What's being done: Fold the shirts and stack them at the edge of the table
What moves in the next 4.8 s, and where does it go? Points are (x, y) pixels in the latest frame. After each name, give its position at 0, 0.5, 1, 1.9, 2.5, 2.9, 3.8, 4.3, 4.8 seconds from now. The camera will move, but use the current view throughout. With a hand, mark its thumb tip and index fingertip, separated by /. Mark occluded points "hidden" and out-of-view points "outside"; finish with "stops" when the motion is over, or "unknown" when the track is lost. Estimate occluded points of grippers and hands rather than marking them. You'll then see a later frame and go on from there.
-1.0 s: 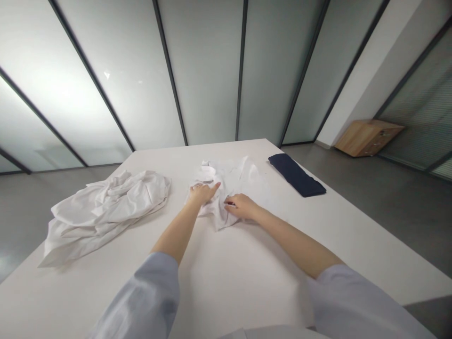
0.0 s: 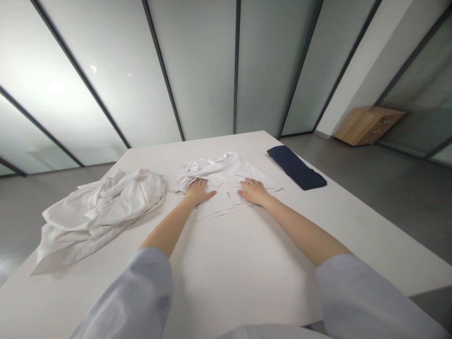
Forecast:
white button-up shirt: (225, 185) (220, 179) (219, 182) (221, 186) (222, 190) stops
left hand: (215, 192)/(207, 183) (219, 196)/(217, 193) (219, 203)/(223, 201) (207, 197)/(204, 188) (219, 203)/(215, 183) (172, 182)/(163, 178) unknown
right hand: (238, 191)/(240, 184) (232, 198)/(230, 196) (229, 196)/(228, 199) (243, 190)/(246, 183) (228, 195)/(225, 194) (233, 189)/(227, 184) (283, 162)/(282, 163) (238, 189)/(236, 181) (237, 189)/(236, 182)

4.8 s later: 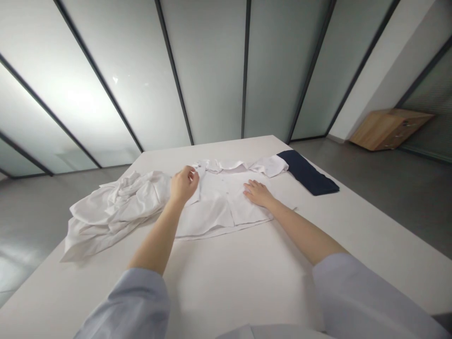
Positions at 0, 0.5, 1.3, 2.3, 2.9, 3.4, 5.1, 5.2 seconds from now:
white button-up shirt: (227, 194) (228, 198) (229, 213) (226, 217) (225, 214) (226, 210) stops
left hand: (195, 175)/(195, 174) (218, 197)/(209, 187) (215, 197)/(209, 191) (209, 181)/(211, 180) (220, 184)/(219, 180) (214, 187)/(211, 181) (222, 191)/(224, 188) (210, 180)/(215, 180)
right hand: (245, 192)/(244, 185) (245, 194)/(250, 191) (242, 189)/(245, 183) (237, 180)/(235, 177) (233, 180)/(229, 173) (243, 190)/(247, 182) (257, 145)/(250, 150) (245, 168)/(241, 172)

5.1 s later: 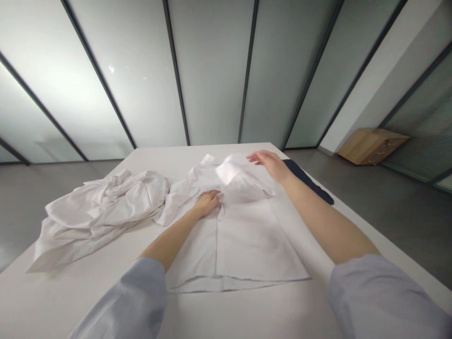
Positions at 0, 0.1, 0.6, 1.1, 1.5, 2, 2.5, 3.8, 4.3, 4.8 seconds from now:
white button-up shirt: (226, 215) (224, 214) (222, 212) (223, 204) (222, 203) (221, 203) (220, 207) (220, 212) stops
left hand: (219, 196)/(221, 193) (207, 184)/(212, 184) (181, 179)/(192, 180) (198, 186)/(198, 184) (198, 188)/(198, 186) (193, 192)/(194, 183) (187, 226)/(191, 227) (201, 207)/(201, 200) (205, 199)/(203, 197) (209, 202)/(206, 192)
right hand: (259, 153)/(251, 157) (245, 175)/(241, 178) (249, 197)/(249, 189) (252, 191)/(251, 184) (230, 208)/(230, 198) (234, 206)/(232, 196) (253, 192)/(251, 185) (254, 178)/(253, 177) (252, 175)/(252, 176) (250, 174)/(250, 170)

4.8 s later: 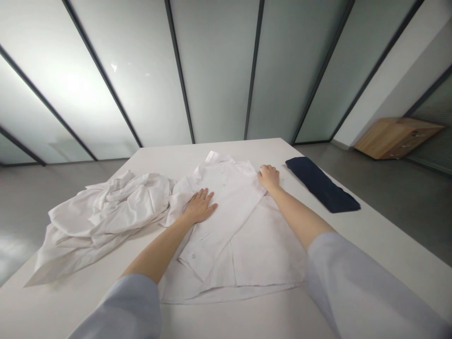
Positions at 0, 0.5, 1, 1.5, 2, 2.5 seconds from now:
left hand: (215, 204)/(212, 193) (216, 203)/(213, 192) (206, 198)/(205, 190) unknown
right hand: (259, 173)/(259, 169) (243, 200)/(245, 188) (246, 202)/(247, 191) (247, 202)/(248, 191) (247, 202)/(248, 191) (250, 190)/(246, 201)

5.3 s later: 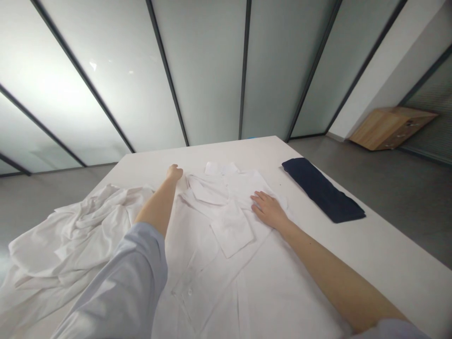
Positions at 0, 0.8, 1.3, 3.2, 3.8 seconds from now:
right hand: (253, 205)/(250, 198) (227, 228)/(218, 220) (284, 212)/(283, 212) (275, 237)/(270, 237) (275, 237)/(269, 236)

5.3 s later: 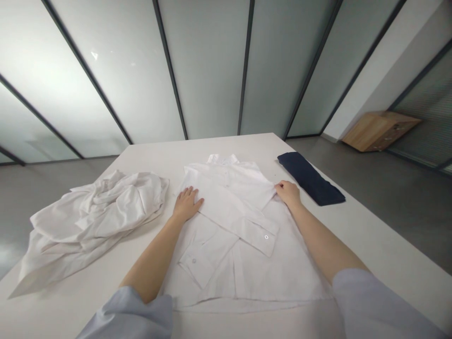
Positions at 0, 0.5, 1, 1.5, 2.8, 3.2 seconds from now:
white button-up shirt: (230, 217) (231, 217) (230, 216) (229, 217) (229, 238) (230, 236)
left hand: (201, 199)/(197, 190) (201, 200)/(197, 191) (202, 200)/(197, 190) (203, 200)/(196, 190) (200, 178)/(199, 176) (204, 177)/(205, 177)
right hand: (277, 186)/(276, 188) (264, 190)/(263, 184) (264, 191)/(263, 183) (257, 197)/(254, 189) (245, 174)/(242, 173) (238, 174)/(236, 175)

